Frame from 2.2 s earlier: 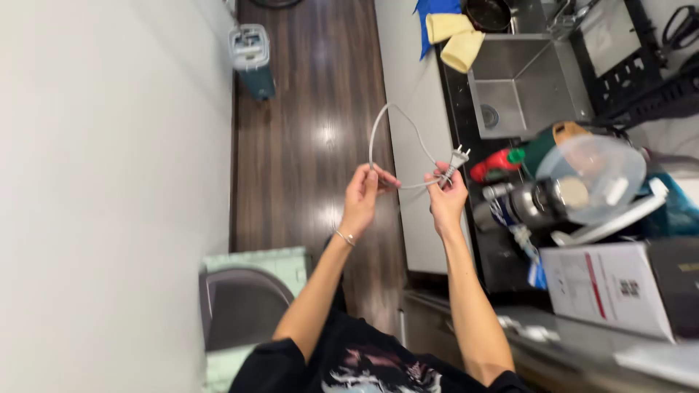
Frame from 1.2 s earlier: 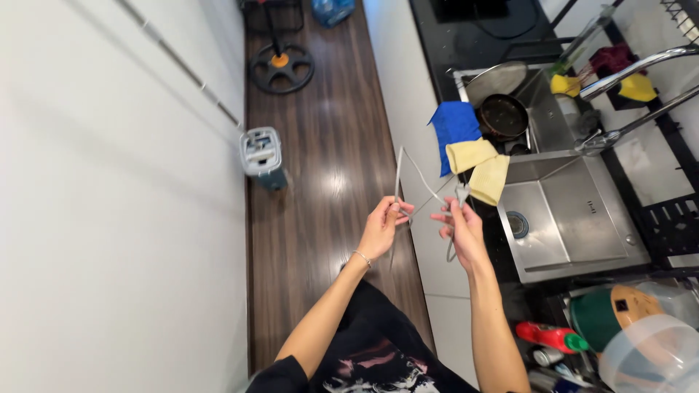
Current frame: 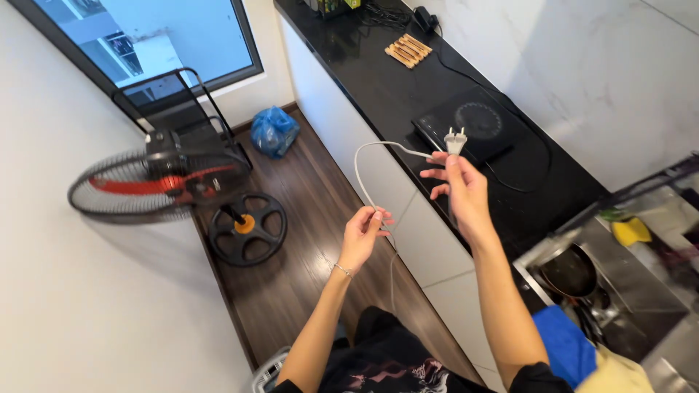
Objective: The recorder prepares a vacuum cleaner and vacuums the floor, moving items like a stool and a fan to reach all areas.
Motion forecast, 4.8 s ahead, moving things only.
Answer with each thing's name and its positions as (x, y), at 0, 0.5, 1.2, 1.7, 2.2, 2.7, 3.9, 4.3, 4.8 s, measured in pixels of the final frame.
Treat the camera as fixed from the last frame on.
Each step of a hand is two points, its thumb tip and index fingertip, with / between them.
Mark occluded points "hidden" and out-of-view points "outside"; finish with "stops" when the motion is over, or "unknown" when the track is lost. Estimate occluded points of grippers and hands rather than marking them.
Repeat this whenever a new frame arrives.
grey power cord with plug: (369, 144) (342, 41) (362, 30) (369, 38) (364, 48) (366, 54) outside stops
left hand: (379, 212)/(385, 213) (337, 100)/(342, 104) (349, 80)/(348, 97) (354, 13)/(358, 17) outside outside (373, 155)/(390, 169) (399, 231)/(412, 249) outside
right hand: (451, 158)/(434, 156) (402, 39)/(393, 46) outside outside outside outside/(394, 2) (367, 183)/(378, 190) (346, 206)/(363, 206) (573, 380)/outside

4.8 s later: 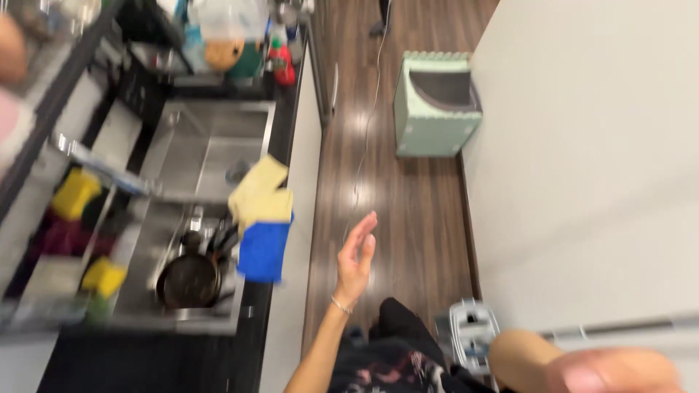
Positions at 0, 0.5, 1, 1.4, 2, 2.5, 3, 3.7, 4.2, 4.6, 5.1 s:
black stick vacuum cleaner: (383, 11) (383, 11) (383, 11) (383, 11) (383, 11) outside outside outside outside outside outside
left hand: (373, 238)/(371, 217) (396, 76)/(395, 69) outside outside outside outside outside outside outside outside outside
right hand: (488, 319)/(462, 276) (429, 108)/(424, 105) outside outside outside outside outside outside outside outside outside

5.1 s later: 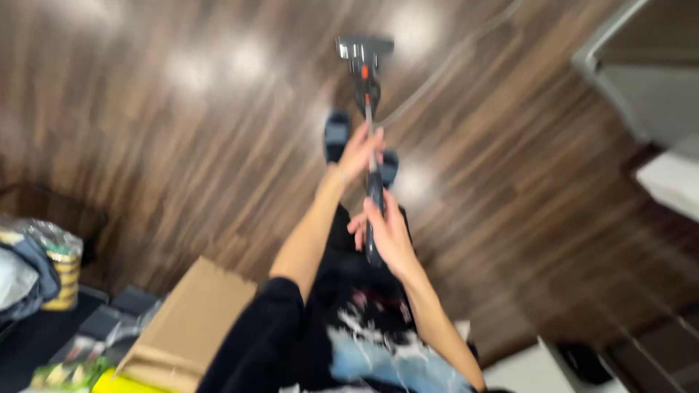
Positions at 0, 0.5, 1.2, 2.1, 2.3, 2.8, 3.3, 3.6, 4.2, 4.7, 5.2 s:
grey power cord with plug: (437, 74) (437, 74) (437, 74) (437, 74) (437, 74) (437, 74) (437, 74) (437, 74) (435, 67) (431, 61) (403, 10)
black stick vacuum cleaner: (367, 90) (367, 89) (371, 96) (357, 36) (391, 51) outside (431, 66) (472, 13) outside (549, 25) (506, 60)
left hand: (379, 135)/(372, 124) (374, 141)/(362, 124) (373, 155)/(360, 136) (375, 107)/(364, 88) (398, 115)/(392, 101) (326, 158)/(331, 153) (329, 125)/(336, 118) (394, 114)/(393, 105) (541, 74)/(530, 20) (524, 24)/(508, 21) (477, 69)/(470, 61)
right hand: (369, 210)/(370, 198) (363, 86)/(370, 74) (351, 90)/(358, 76) (359, 162)/(366, 153) (376, 170)/(381, 167) (423, 41)/(425, 45) (428, 153)/(424, 161) (512, 104)/(510, 112) (650, 215)/(654, 226) (663, 237)/(643, 232) (571, 181)/(567, 180)

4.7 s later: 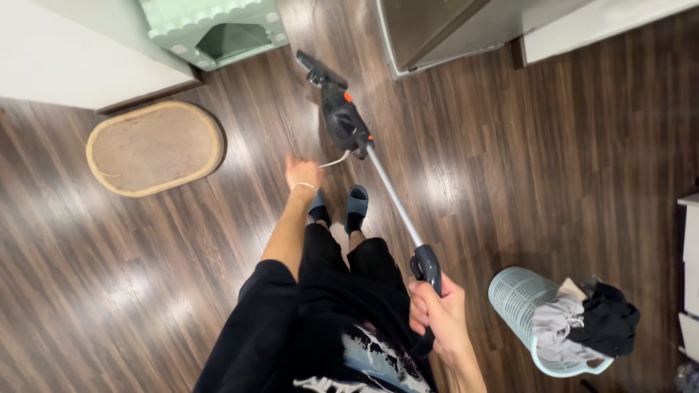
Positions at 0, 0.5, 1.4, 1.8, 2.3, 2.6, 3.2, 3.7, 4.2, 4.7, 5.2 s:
grey power cord with plug: (333, 163) (300, 164) (322, 153) (363, 118) (419, 114) (436, 87) (451, 97) (503, 176) (416, 94) (441, 99) (412, 121)
black stick vacuum cleaner: (345, 120) (371, 141) (402, 142) (472, 195) (574, 152) (583, 149) (606, 158) (618, 174) (597, 149) (608, 107) (562, 73)
left hand: (321, 169)/(315, 172) (331, 199)/(325, 197) (344, 200)/(343, 201) (384, 208)/(382, 206) (451, 176)/(444, 177) (472, 167)/(464, 168) (489, 156)/(484, 154) (493, 171)/(486, 169) (461, 151)/(454, 152) (477, 152)/(470, 152) (442, 168)/(439, 167)
right hand: (414, 285)/(413, 282) (392, 254)/(394, 250) (393, 228)/(393, 226) (437, 242)/(435, 247) (527, 207)/(525, 213) (543, 211)/(541, 219) (558, 207)/(556, 211) (566, 217)/(562, 221) (558, 208)/(560, 216) (564, 169)/(566, 177) (531, 146)/(537, 152)

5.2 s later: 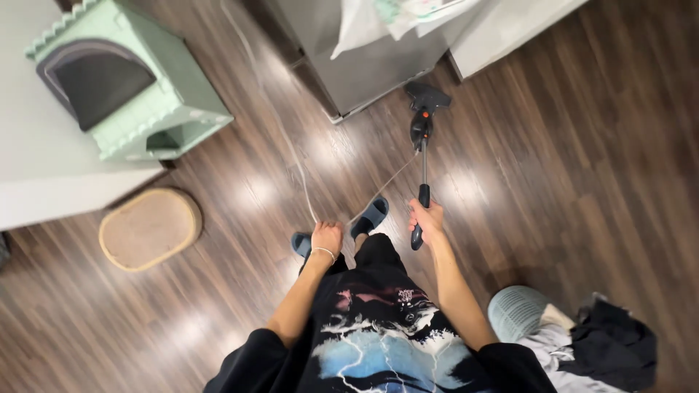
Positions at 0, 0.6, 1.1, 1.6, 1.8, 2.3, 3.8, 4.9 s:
grey power cord with plug: (306, 191) (262, 220) (214, 228) (191, 228) (187, 215) (211, 179) (112, 21) (185, 64)
black stick vacuum cleaner: (422, 126) (360, 166) (301, 239) (256, 211) (252, 192) (215, 91) (103, 37) (148, 43)
mint green pet house with dark mat: (129, 85) (129, 85) (129, 85) (129, 85) (129, 85) (129, 85) (129, 85) (177, 133)
left hand: (339, 231)/(337, 230) (297, 250)/(297, 251) (256, 268)/(257, 269) (235, 269)/(237, 267) (226, 258)/(228, 256) (244, 211)/(241, 204) (137, 99)/(131, 84) (187, 126)/(187, 132)
right hand: (410, 200)/(418, 206) (374, 234)/(380, 238) (347, 288)/(353, 287) (287, 234)/(294, 234) (286, 228)/(294, 229) (252, 148)/(263, 147) (140, 63)/(158, 69) (193, 104)/(204, 90)

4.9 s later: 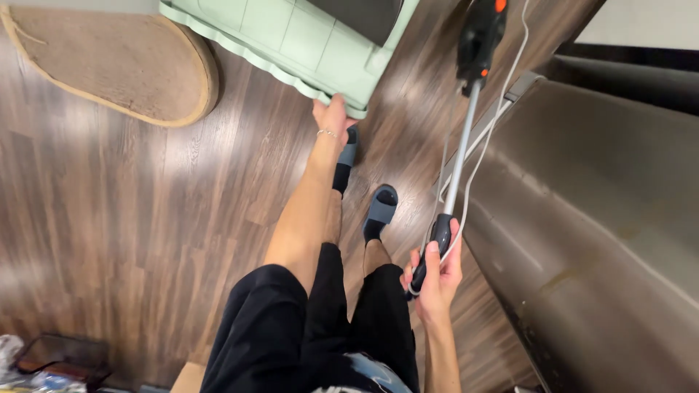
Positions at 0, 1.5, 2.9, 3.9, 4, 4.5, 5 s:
grey power cord with plug: (481, 158) (380, 280) (590, 88) (370, 77) (335, 60) outside outside
black stick vacuum cleaner: (481, 38) (290, 225) (245, 205) outside outside outside outside
mint green pet house with dark mat: (306, 44) (248, 233) (223, 231) (223, 231) (223, 231) (223, 231) hidden
left hand: (341, 96)/(328, 85) (264, 310)/(246, 314) (411, 307)/(395, 270) (255, 195)/(267, 156) (240, 193)/(256, 148) (149, 190)/(131, 153) (17, 3)/(75, 43)
right hand: (433, 244)/(454, 218) (370, 351)/(381, 314) (394, 261)/(406, 218) (254, 146)/(269, 162) (254, 110)/(264, 139) (240, 102)/(218, 116) (83, 112)/(115, 144)

